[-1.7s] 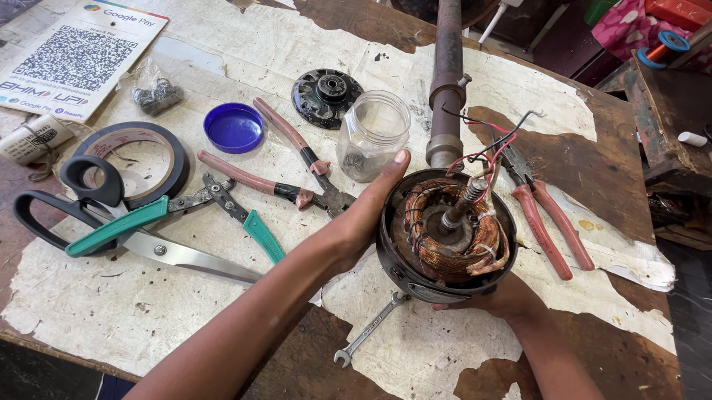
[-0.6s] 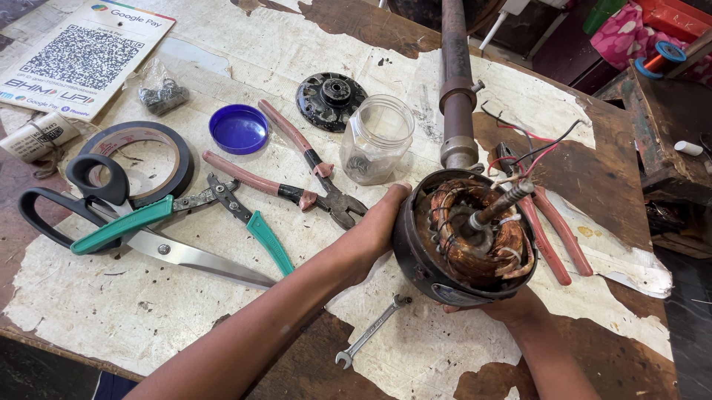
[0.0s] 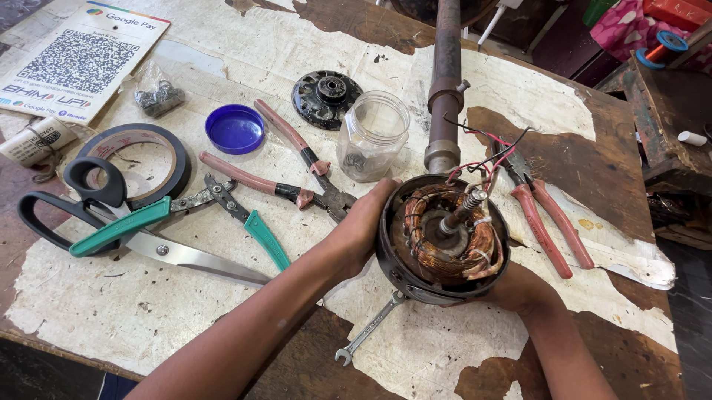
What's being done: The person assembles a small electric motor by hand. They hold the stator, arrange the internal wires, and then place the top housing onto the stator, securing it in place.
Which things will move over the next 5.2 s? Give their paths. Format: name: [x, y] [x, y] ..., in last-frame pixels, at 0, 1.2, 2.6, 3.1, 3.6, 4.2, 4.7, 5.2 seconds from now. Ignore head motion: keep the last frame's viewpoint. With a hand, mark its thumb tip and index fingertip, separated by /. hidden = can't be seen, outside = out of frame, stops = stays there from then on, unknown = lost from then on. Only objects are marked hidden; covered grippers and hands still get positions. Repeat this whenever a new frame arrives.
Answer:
left hand: [387, 185]/[414, 203] [427, 170]/[439, 194] [430, 168]/[435, 195] [431, 161]/[430, 188] [430, 158]/[437, 184] [433, 170]/[443, 195] [422, 162]/[433, 189] [423, 165]/[434, 189]
right hand: [454, 296]/[440, 271] [468, 306]/[445, 269] [474, 298]/[454, 263] [517, 259]/[454, 231] [506, 226]/[456, 219] [449, 307]/[439, 291] [440, 313]/[423, 306] [435, 295]/[422, 295]

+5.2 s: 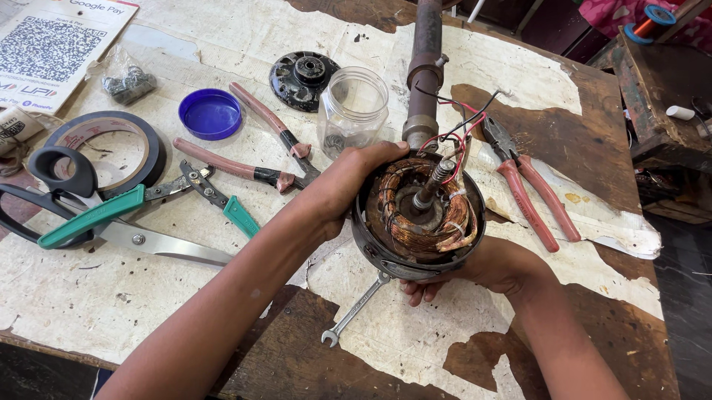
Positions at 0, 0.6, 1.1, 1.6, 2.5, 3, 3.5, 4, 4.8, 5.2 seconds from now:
black fan motor with copper windings: [418, 216] [418, 212] [416, 212] [411, 215] [394, 214] [392, 215] [388, 223] [389, 220] [421, 178] [438, 167]
left hand: [403, 146]/[416, 171] [403, 143]/[416, 171] [400, 148]/[409, 174] [398, 149]/[408, 166] [386, 142]/[399, 162] [381, 142]/[398, 170] [379, 153]/[394, 176] [379, 146]/[395, 171] [406, 121]/[416, 144] [411, 108]/[430, 124]
right hand: [421, 278]/[408, 279] [425, 281]/[410, 272] [419, 280]/[408, 272] [415, 284]/[402, 262] [387, 284]/[374, 265] [387, 287]/[373, 271] [382, 292]/[367, 266] [384, 287]/[372, 256] [417, 245]/[400, 216] [416, 233]/[415, 209]

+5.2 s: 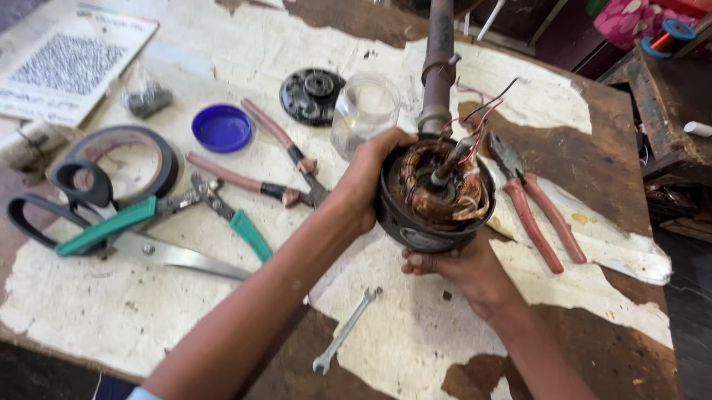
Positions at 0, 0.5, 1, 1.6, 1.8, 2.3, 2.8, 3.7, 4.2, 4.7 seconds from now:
black fan motor with copper windings: [436, 193] [446, 164] [452, 166] [448, 164] [450, 164] [450, 163] [452, 163] [446, 161] [445, 160] [455, 163]
left hand: [409, 135]/[428, 151] [421, 112]/[435, 131] [430, 112]/[445, 132] [424, 111]/[439, 129] [423, 111]/[439, 130] [425, 111]/[442, 137] [427, 108]/[442, 136] [401, 99]/[438, 126] [398, 129]/[425, 134] [413, 125]/[443, 133]
right hand: [414, 259]/[414, 234] [425, 228]/[427, 225] [426, 224]/[425, 221] [434, 221]/[436, 215] [434, 220]/[437, 213] [434, 218]/[442, 210] [433, 218]/[441, 217] [439, 217]/[476, 183] [439, 216]/[471, 183] [439, 217]/[472, 187]

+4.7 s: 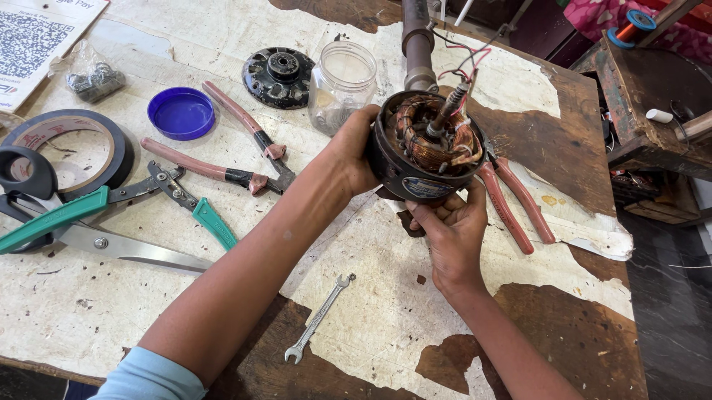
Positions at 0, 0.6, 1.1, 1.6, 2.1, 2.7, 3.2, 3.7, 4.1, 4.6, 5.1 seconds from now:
left hand: [386, 107]/[417, 115] [380, 101]/[412, 111] [379, 112]/[412, 118] [376, 130]/[392, 131] [371, 118]/[400, 122] [388, 86]/[420, 110] [378, 93]/[409, 110] [380, 81]/[414, 104] [395, 86]/[412, 106] stops
right hand: [413, 200]/[445, 170] [415, 200]/[447, 168] [412, 202]/[429, 184] [411, 203]/[407, 202] [407, 205]/[405, 208] [412, 204]/[412, 200] [414, 207]/[406, 205] [420, 202]/[415, 202] [406, 207]/[403, 211] [403, 203]/[442, 176] [403, 206]/[444, 174]

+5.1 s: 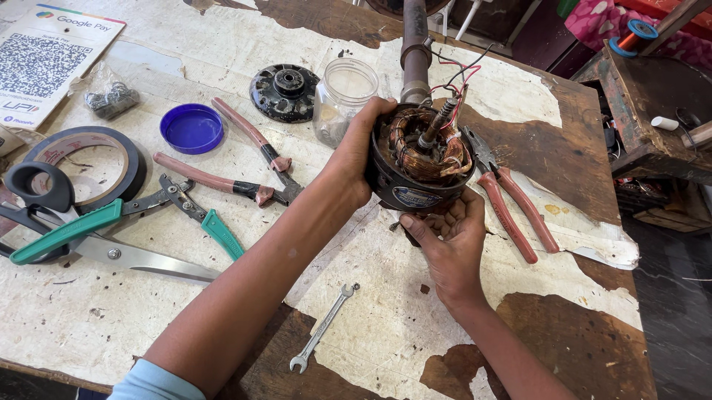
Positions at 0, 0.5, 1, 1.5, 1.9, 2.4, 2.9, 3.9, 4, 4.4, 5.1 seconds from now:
black fan motor with copper windings: [421, 157] [421, 158] [424, 148] [420, 154] [421, 161] [421, 138] [423, 120] [420, 126] [420, 127] [421, 128] [439, 113]
left hand: [390, 101]/[408, 121] [393, 99]/[413, 120] [393, 90]/[412, 109] [385, 85]/[413, 108] [379, 75]/[410, 106] [383, 56]/[412, 84] [389, 46]/[412, 74] [390, 79]/[409, 101] [390, 77]/[409, 100] [390, 77]/[409, 97] [405, 62]/[427, 85]
right hand: [404, 216]/[444, 185] [396, 228]/[406, 216] [409, 211]/[430, 196] [406, 221]/[447, 190] [399, 230]/[465, 180] [401, 208]/[461, 159] [402, 185]/[441, 156] [441, 81]/[439, 69] [438, 82]/[441, 72] [432, 97]/[427, 90] [457, 58]/[446, 55]

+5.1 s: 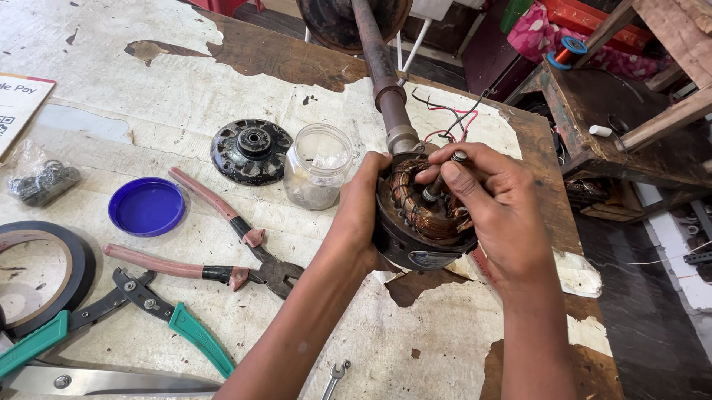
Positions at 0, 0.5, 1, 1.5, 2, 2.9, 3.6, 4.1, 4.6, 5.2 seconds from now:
left hand: [384, 156]/[407, 172] [386, 156]/[407, 175] [386, 156]/[406, 177] [387, 154]/[408, 173] [387, 155]/[409, 174] [386, 152]/[408, 172] [385, 155]/[406, 176] [385, 157]/[405, 179] [384, 158]/[403, 178] [403, 169]/[412, 189]
right hand: [444, 166]/[431, 159] [439, 160]/[451, 156] [442, 153]/[453, 151] [441, 161]/[449, 153] [437, 162]/[445, 160] [456, 157]/[447, 152] [454, 157]/[444, 158] [448, 163]/[454, 164] [461, 163]/[435, 158] [438, 171]/[439, 155]

